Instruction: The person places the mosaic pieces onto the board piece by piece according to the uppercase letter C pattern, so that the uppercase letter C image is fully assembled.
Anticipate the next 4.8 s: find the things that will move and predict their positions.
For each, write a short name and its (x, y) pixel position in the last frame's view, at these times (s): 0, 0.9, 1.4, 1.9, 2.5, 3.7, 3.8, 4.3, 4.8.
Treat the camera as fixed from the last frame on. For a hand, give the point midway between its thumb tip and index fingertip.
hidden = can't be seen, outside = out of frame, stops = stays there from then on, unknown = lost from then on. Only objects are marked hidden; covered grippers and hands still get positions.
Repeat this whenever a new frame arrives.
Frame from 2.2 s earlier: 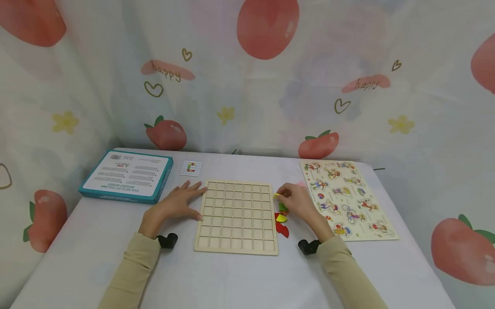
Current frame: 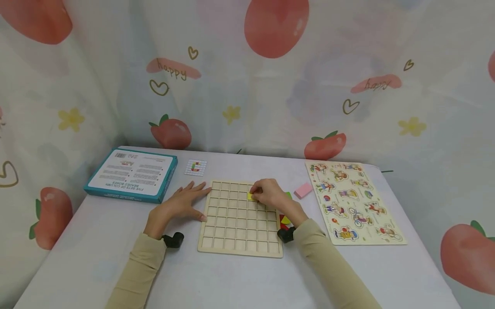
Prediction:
red square piece: (282, 217) (282, 217) (282, 217) (282, 217) (283, 217) (273, 209) (269, 207) (252, 196) (246, 194)
right hand: (260, 195) (284, 198) (296, 204) (292, 209) (291, 217) (280, 205) (277, 203) (262, 194) (256, 192)

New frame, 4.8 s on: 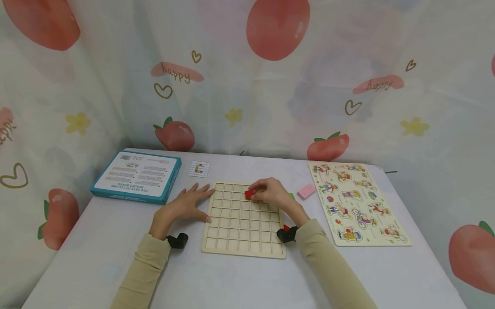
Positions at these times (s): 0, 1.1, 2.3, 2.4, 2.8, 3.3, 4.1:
yellow quarter-circle piece: (295, 229) (295, 229) (295, 229) (295, 229) (295, 229) (295, 232) (280, 215)
right hand: (259, 193) (259, 194) (290, 205) (292, 208) (299, 221) (298, 230) (287, 217)

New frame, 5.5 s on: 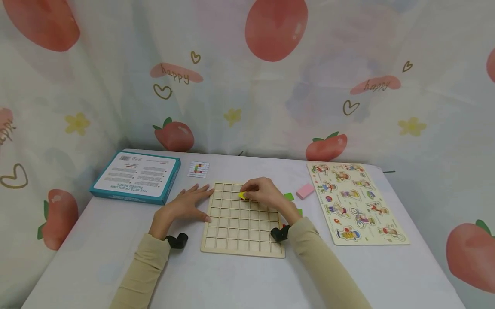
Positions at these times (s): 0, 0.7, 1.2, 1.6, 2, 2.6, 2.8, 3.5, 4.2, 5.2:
green square piece: (289, 197) (289, 197) (289, 197) (289, 197) (289, 197) (289, 197) (289, 197) (288, 197) (284, 201) (256, 199)
right hand: (251, 193) (244, 193) (245, 194) (255, 191) (273, 193) (292, 192) (294, 192) (293, 197) (289, 195) (266, 198)

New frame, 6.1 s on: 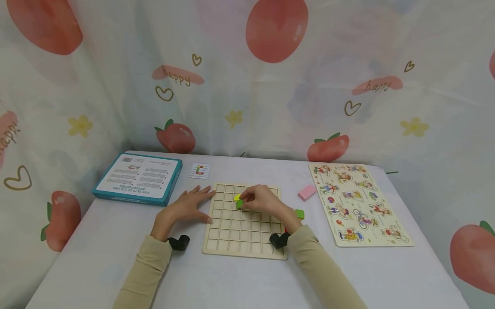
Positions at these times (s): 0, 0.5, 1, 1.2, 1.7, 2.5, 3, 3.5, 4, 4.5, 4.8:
green square piece: (299, 214) (299, 214) (299, 214) (299, 214) (299, 214) (299, 214) (299, 213) (300, 212) (294, 210) (279, 206) (271, 207)
right hand: (250, 203) (247, 205) (250, 204) (257, 204) (277, 205) (304, 205) (306, 212) (305, 213) (303, 206) (289, 204) (280, 206)

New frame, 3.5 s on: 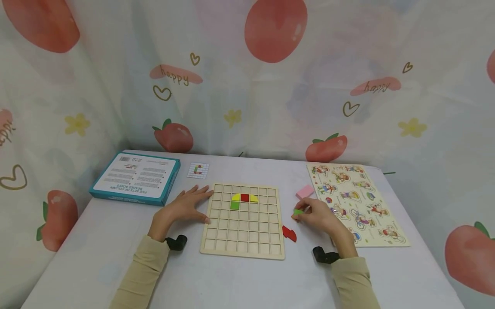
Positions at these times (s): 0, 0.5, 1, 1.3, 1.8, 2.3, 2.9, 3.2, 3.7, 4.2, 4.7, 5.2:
green square piece: (298, 212) (292, 210) (277, 206) (269, 208) (255, 209) (241, 212) (234, 212) stops
right hand: (303, 213) (301, 206) (287, 205) (278, 207) (265, 209) (250, 212) (243, 214) (243, 215) (248, 212) (270, 212) (287, 220) (291, 229)

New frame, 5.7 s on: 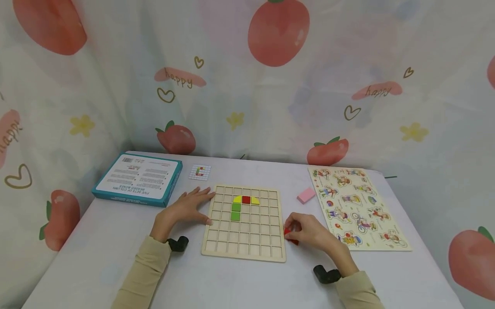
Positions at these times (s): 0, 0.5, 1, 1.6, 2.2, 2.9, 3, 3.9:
red quarter-circle piece: (288, 231) (284, 224) (267, 224) (248, 223) (239, 225) (234, 225) stops
right hand: (293, 231) (289, 224) (273, 222) (256, 220) (245, 221) (243, 222) (243, 223) (254, 222)

